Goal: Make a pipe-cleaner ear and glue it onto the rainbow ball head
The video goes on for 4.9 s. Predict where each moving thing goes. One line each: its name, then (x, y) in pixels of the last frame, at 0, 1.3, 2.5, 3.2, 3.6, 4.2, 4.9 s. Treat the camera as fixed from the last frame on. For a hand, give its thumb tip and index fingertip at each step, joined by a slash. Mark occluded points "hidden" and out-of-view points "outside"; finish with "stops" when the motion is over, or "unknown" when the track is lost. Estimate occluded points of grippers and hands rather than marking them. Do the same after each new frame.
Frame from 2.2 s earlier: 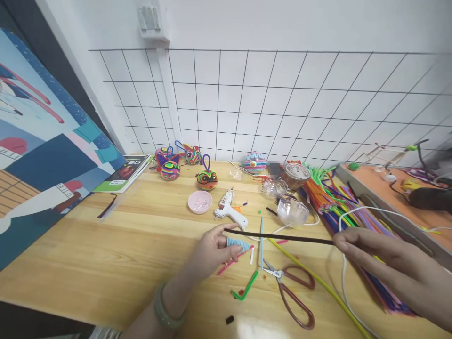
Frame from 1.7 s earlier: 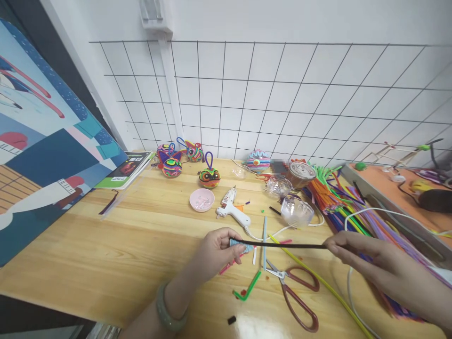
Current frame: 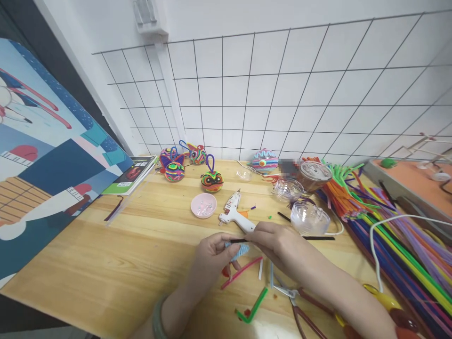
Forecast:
light blue pipe-cleaner ear: (240, 250) (240, 253) (236, 249) (257, 281) (258, 283) (245, 258) (242, 251)
long black pipe cleaner: (282, 239) (279, 243) (269, 247) (296, 256) (297, 256) (277, 239) (270, 235)
left hand: (242, 245)/(241, 243) (243, 248)/(240, 248) (238, 240)/(235, 244) (254, 266)/(247, 293) (259, 276)/(257, 292) (244, 250)/(243, 262) (239, 246)/(238, 258)
right hand: (256, 242)/(244, 246) (251, 246)/(237, 247) (246, 243)/(245, 253) (272, 266)/(273, 281) (274, 264)/(272, 280) (259, 240)/(253, 245) (251, 234)/(251, 238)

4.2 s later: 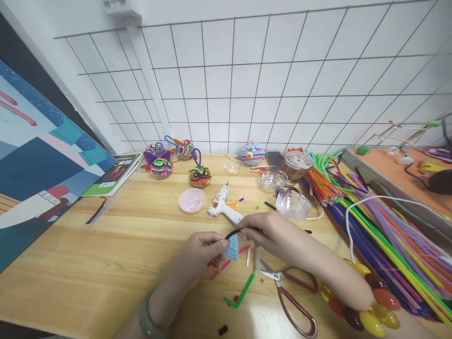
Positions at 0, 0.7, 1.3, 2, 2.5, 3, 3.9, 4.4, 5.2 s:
light blue pipe-cleaner ear: (231, 249) (229, 242) (228, 241) (228, 239) (227, 238) (228, 240) (220, 233) (218, 231) (223, 232)
long black pipe cleaner: (261, 228) (255, 225) (235, 226) (240, 252) (238, 252) (238, 252) (232, 245) (230, 244) (237, 247)
left hand: (230, 241)/(230, 253) (226, 238)/(225, 249) (225, 237)/(227, 248) (224, 235)/(226, 249) (224, 236)/(227, 248) (225, 237)/(228, 252) (218, 230)/(220, 243) (215, 227)/(219, 234) (220, 234)/(226, 239)
right hand: (244, 230)/(239, 235) (236, 226)/(237, 229) (237, 225)/(233, 232) (233, 223)/(230, 235) (231, 223)/(229, 237) (232, 224)/(230, 236) (224, 228)/(225, 243) (222, 232)/(227, 247) (223, 230)/(234, 245)

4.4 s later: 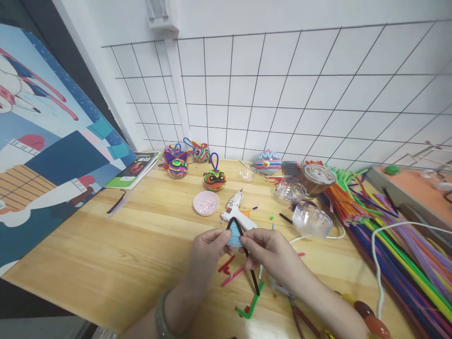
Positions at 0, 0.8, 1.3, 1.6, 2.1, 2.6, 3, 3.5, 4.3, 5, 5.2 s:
light blue pipe-cleaner ear: (234, 236) (240, 237) (239, 236) (239, 237) (239, 236) (240, 236) (240, 236) (240, 236) (238, 234) (243, 248) (248, 261)
long black pipe cleaner: (246, 251) (254, 255) (255, 254) (256, 256) (255, 257) (255, 258) (255, 258) (255, 258) (250, 256) (256, 248) (263, 256)
left hand: (232, 231)/(236, 240) (237, 239)/(243, 246) (238, 240)/(241, 243) (237, 239)/(240, 241) (238, 239)/(239, 243) (239, 239)/(241, 242) (238, 240)/(239, 242) (237, 239)/(239, 242) (235, 237)/(236, 239) (241, 246)/(240, 250) (245, 255)/(242, 260)
right hand: (239, 238)/(243, 253) (242, 236)/(250, 252) (242, 237)/(249, 252) (241, 239)/(248, 256) (240, 242)/(248, 259) (241, 241)/(248, 257) (242, 240)/(248, 258) (242, 240)/(248, 258) (239, 238)/(245, 256) (254, 235)/(246, 233) (248, 241)/(244, 245)

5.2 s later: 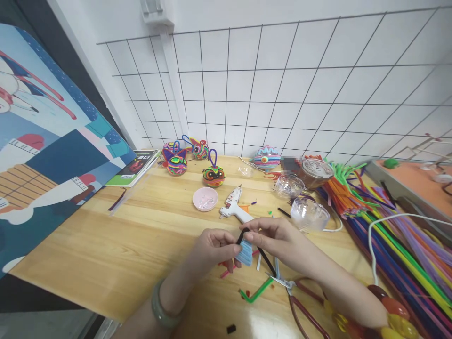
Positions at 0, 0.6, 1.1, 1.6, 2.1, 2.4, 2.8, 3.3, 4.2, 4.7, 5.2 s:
light blue pipe-cleaner ear: (245, 252) (234, 234) (232, 229) (216, 215) (226, 220) (221, 216) (210, 211) (215, 214) (217, 214) (221, 216) (215, 210)
long black pipe cleaner: (259, 248) (249, 244) (249, 248) (226, 272) stops
white hot glue gun: (236, 206) (236, 206) (236, 206) (236, 206) (236, 206) (236, 206) (236, 206) (236, 206) (235, 200) (279, 211) (265, 230)
straight light blue pipe cleaner: (277, 266) (277, 266) (277, 266) (277, 266) (277, 266) (277, 266) (272, 247) (275, 207) (259, 191) stops
left hand: (242, 247)/(240, 252) (237, 238)/(235, 230) (231, 229)/(229, 220) (216, 216)/(207, 207) (226, 226)/(221, 219) (221, 221)/(217, 216) (211, 213)/(207, 210) (215, 217)/(211, 215) (217, 218)/(213, 213) (221, 218)/(218, 215) (212, 212)/(212, 207)
right hand: (245, 234)/(241, 237) (241, 224)/(240, 225) (246, 216)/(247, 223) (256, 232)/(251, 225) (301, 276)/(294, 270) (258, 231)/(255, 227) (266, 223)/(268, 219) (285, 228)/(278, 220) (250, 215)/(249, 196) (270, 227)/(269, 240) (264, 248)/(253, 227)

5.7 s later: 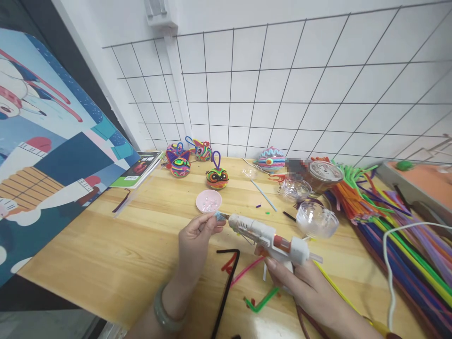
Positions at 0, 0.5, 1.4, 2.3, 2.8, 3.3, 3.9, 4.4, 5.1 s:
light blue pipe-cleaner ear: (219, 217) (220, 216) (221, 217) (221, 218) (221, 218) (220, 216) (219, 215) (217, 215) (240, 233)
long black pipe cleaner: (231, 277) (231, 277) (231, 277) (231, 277) (231, 277) (231, 277) (231, 277) (229, 280) (241, 268)
white hot glue gun: (270, 241) (270, 239) (271, 239) (271, 239) (271, 239) (276, 234) (249, 221) stops
left hand: (217, 218)/(216, 215) (218, 219)/(218, 215) (218, 219)/(218, 215) (218, 220)/(219, 216) (218, 219)/(219, 216) (214, 217)/(214, 214) (212, 216)/(212, 213) (212, 216)/(212, 213) (235, 232)/(235, 231)
right hand: (267, 259)/(254, 238) (267, 258)/(253, 235) (268, 255)/(257, 248) (269, 254)/(261, 251) (269, 255)/(260, 252) (273, 251)/(265, 245) (257, 233)/(254, 219) (233, 249)/(232, 255) (262, 242)/(257, 244)

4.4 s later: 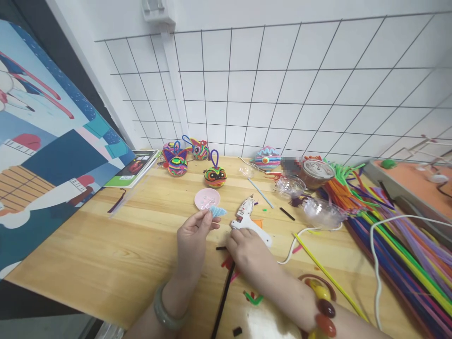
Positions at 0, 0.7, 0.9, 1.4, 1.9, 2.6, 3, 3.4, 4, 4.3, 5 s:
light blue pipe-cleaner ear: (218, 212) (240, 229) (243, 233) (247, 235) (246, 236) (246, 236) (246, 236) (245, 236) (245, 236) (244, 236) (247, 243)
long black pipe cleaner: (230, 275) (244, 260) (245, 258) (245, 257) (243, 258) (243, 259) (240, 259) (238, 258) (238, 256) (239, 256) (248, 256)
left hand: (213, 213)/(212, 210) (235, 228)/(235, 227) (239, 232)/(241, 231) (241, 232)/(243, 231) (241, 234)/(242, 233) (242, 233)/(242, 233) (240, 232)/(241, 233) (239, 231)/(240, 232) (240, 231)/(242, 233) (239, 231)/(244, 232) (244, 239)/(239, 220)
right hand: (232, 245)/(232, 251) (261, 237)/(257, 239) (262, 238)/(255, 235) (259, 237)/(249, 231) (258, 239)/(247, 231) (259, 241)/(246, 231) (255, 246)/(245, 230) (254, 249)/(244, 231) (253, 246)/(242, 230) (254, 245)/(242, 230) (255, 248)/(242, 236)

